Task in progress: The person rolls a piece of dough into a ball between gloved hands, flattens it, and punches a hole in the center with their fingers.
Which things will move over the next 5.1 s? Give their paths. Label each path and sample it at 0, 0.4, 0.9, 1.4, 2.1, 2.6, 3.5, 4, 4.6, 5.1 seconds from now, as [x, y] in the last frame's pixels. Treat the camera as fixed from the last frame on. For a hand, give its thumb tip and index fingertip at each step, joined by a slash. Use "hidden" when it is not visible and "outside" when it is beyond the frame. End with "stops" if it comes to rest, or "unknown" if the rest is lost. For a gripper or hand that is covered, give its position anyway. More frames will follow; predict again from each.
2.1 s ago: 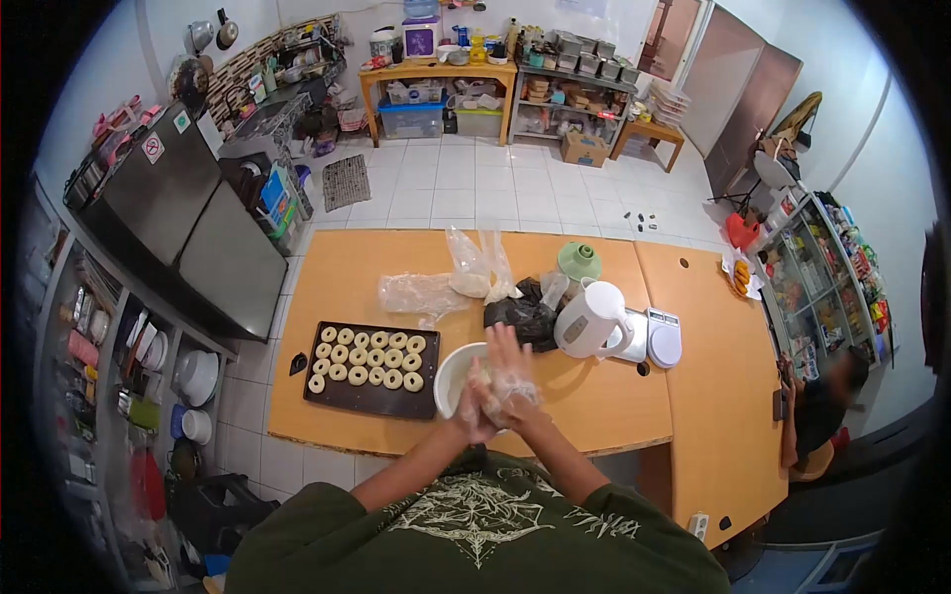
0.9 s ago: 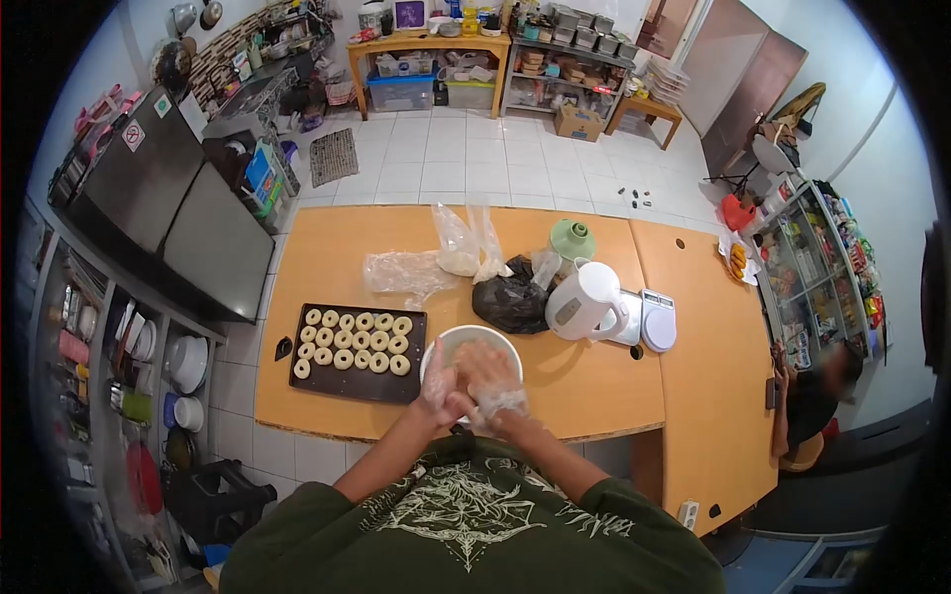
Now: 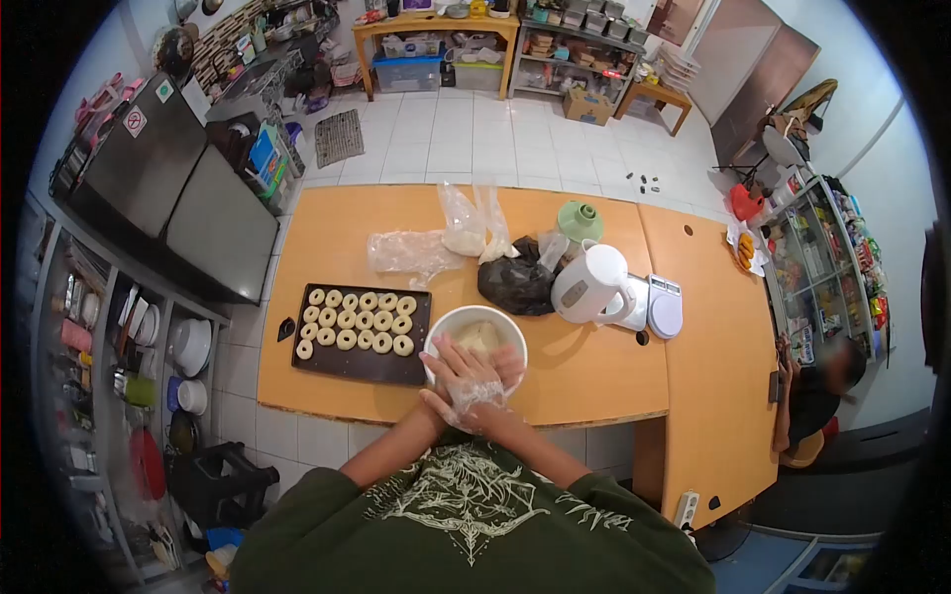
left hand: [436, 337]/[511, 349] [430, 316]/[503, 331] [435, 337]/[501, 339] [435, 333]/[509, 336] [441, 323]/[513, 342] [444, 331]/[509, 347] [442, 324]/[498, 336] [429, 343]/[489, 351] [421, 326]/[496, 340] [437, 335]/[501, 343]
right hand: [426, 397]/[426, 355] [422, 401]/[421, 353] [460, 368]/[469, 321] [435, 386]/[438, 348] [449, 371]/[456, 344] [461, 366]/[469, 327] [445, 375]/[451, 343] [452, 373]/[459, 342] [454, 367]/[456, 330] [437, 385]/[439, 353]

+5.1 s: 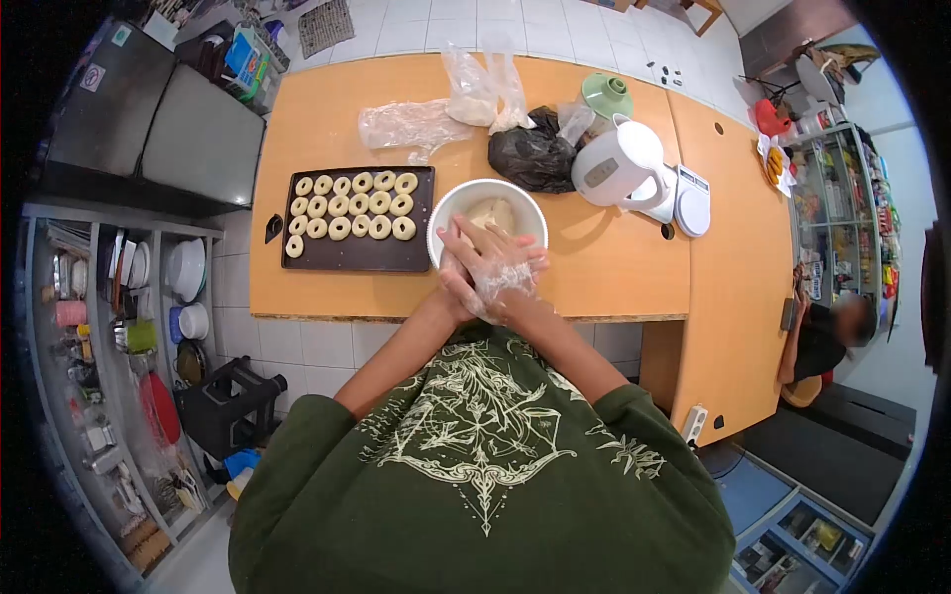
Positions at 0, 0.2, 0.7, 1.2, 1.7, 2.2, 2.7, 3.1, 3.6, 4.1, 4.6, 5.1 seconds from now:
left hand: [443, 214]/[522, 224] [451, 223]/[517, 237] [432, 200]/[518, 212] [459, 221]/[520, 230] [450, 225]/[502, 226] [449, 207]/[521, 206] [459, 216]/[534, 230] [461, 211]/[523, 213] [438, 202]/[508, 206] [445, 211]/[526, 215] [471, 201]/[537, 203] [434, 189]/[526, 180]
right hand: [444, 276]/[446, 236] [465, 258]/[471, 220] [444, 276]/[445, 227] [455, 247]/[466, 218] [465, 261]/[467, 222] [438, 289]/[435, 239] [468, 235]/[477, 197] [439, 274]/[437, 229] [471, 256]/[474, 208] [450, 266]/[457, 216] [459, 229]/[468, 176] [464, 249]/[475, 190]

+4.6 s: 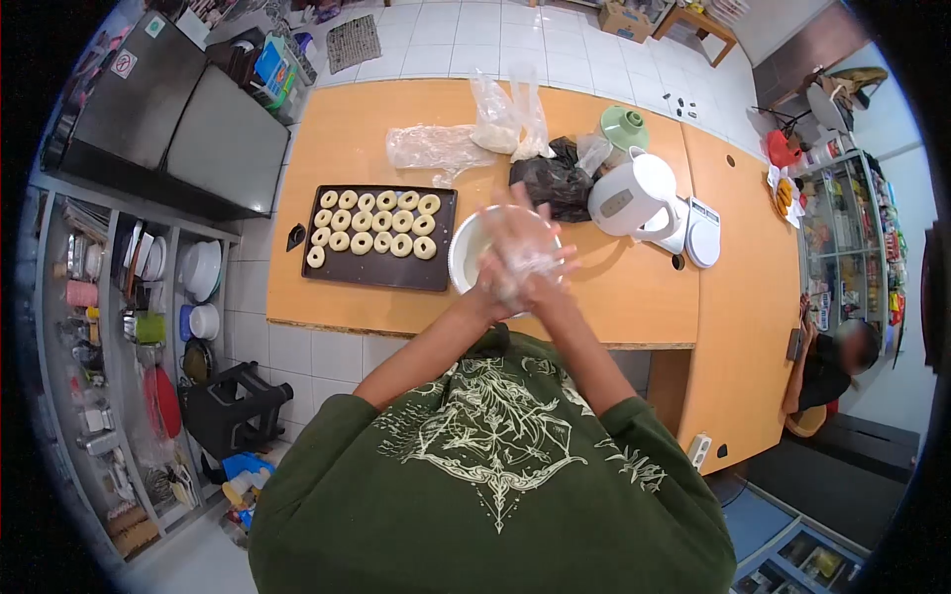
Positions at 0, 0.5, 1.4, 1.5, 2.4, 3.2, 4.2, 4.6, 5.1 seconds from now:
small dough ball: hidden hidden hidden hidden [520, 284] hidden hidden hidden [503, 273]
left hand: [494, 224]/[555, 229] [463, 209]/[548, 206] [475, 221]/[568, 225] [467, 212]/[570, 218] [459, 222]/[519, 219] [522, 241]/[529, 187] [472, 217]/[517, 210] [480, 218]/[539, 214] [478, 205]/[551, 212]
right hand: [482, 249]/[493, 200] [486, 269]/[499, 213] [466, 301]/[482, 218] [471, 308]/[487, 221] [502, 261]/[518, 208] [571, 222]/[522, 200] [513, 221]/[512, 189] [465, 263]/[467, 210] [514, 260]/[504, 187]

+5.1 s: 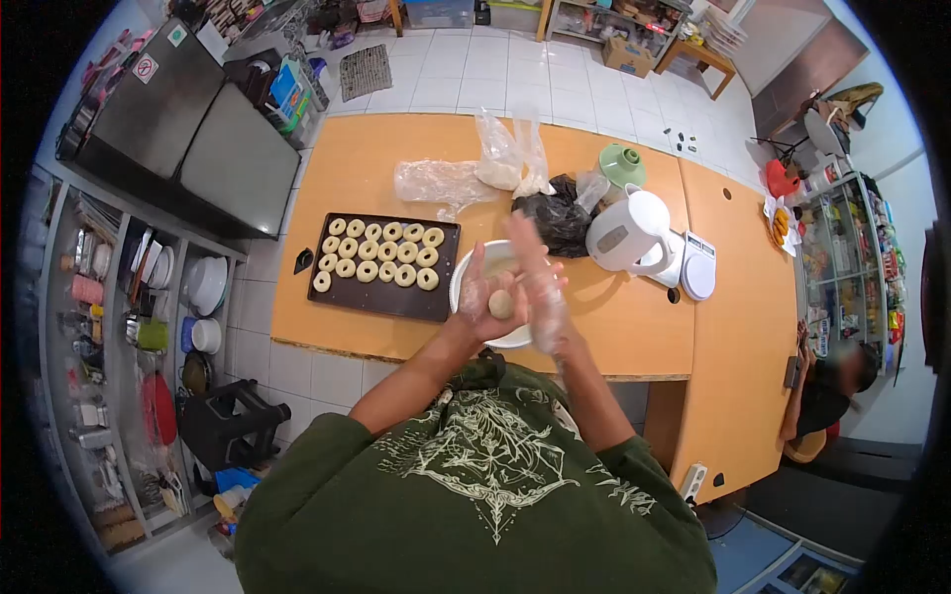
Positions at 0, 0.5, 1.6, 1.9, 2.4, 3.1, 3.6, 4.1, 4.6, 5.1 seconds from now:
small dough ball: [501, 304] [523, 309] hidden hidden hidden [513, 288] [514, 303] [503, 311] [511, 310] hidden
left hand: [478, 239]/[547, 248] [486, 256]/[535, 250] [470, 302]/[481, 221] [470, 255]/[525, 229] [524, 336]/[490, 219] [491, 290]/[490, 210] [493, 270]/[506, 233] [485, 245]/[501, 218] [486, 260]/[516, 252] [432, 283]/[475, 234]
right hand: [509, 291]/[502, 224] [507, 276]/[524, 229] [459, 306]/[482, 231] [477, 292]/[509, 225] [542, 261]/[515, 225] [543, 256]/[528, 213] [560, 244]/[533, 220] [541, 270]/[518, 237] [507, 274]/[518, 221] [462, 318]/[462, 249]

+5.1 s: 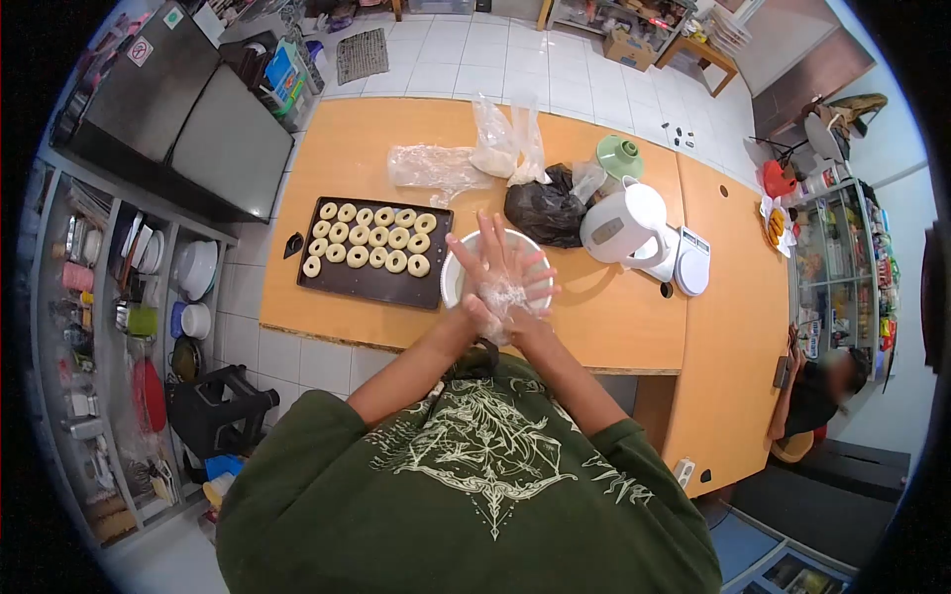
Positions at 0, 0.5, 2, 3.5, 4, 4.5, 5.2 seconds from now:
small dough ball: hidden hidden hidden [512, 293] [500, 289] [488, 285] hidden
left hand: [424, 271]/[470, 222] [471, 238]/[532, 245] [437, 230]/[520, 243] [482, 233]/[555, 255] [475, 244]/[526, 248] [472, 222]/[536, 240] [459, 238]/[529, 239]
right hand: [454, 308]/[456, 237] [459, 287]/[474, 247] [472, 297]/[476, 260] [529, 233]/[540, 189] [473, 297]/[480, 252] [533, 240]/[518, 190] unknown

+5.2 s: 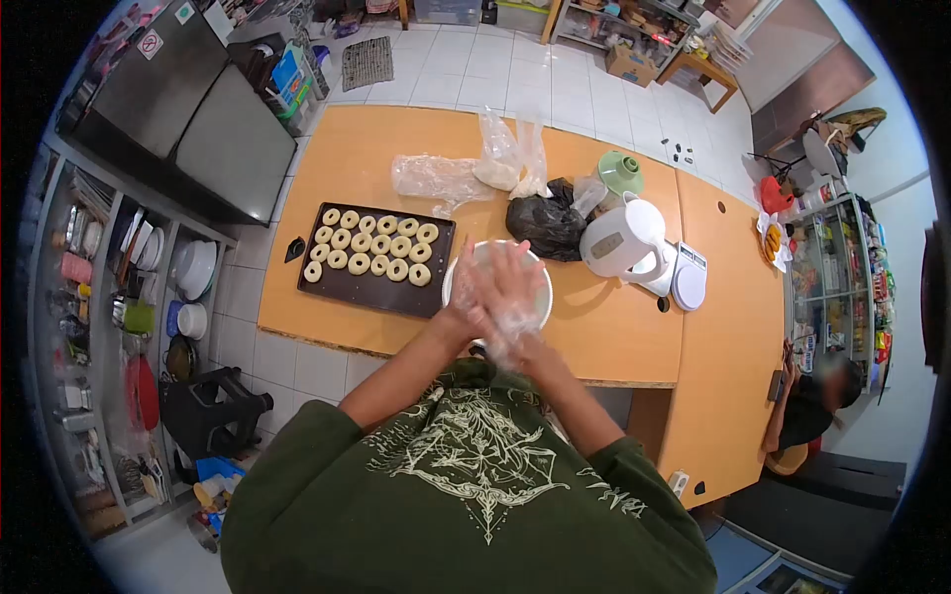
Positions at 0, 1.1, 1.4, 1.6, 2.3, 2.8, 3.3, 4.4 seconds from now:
small dough ball: hidden hidden hidden hidden [504, 312] [497, 305] [491, 298] hidden
left hand: [464, 249]/[531, 252] [479, 252]/[517, 241] [455, 253]/[505, 238] [444, 269]/[514, 239] [484, 241]/[545, 240] [443, 246]/[506, 225] [462, 239]/[531, 243] [464, 265]/[530, 260]

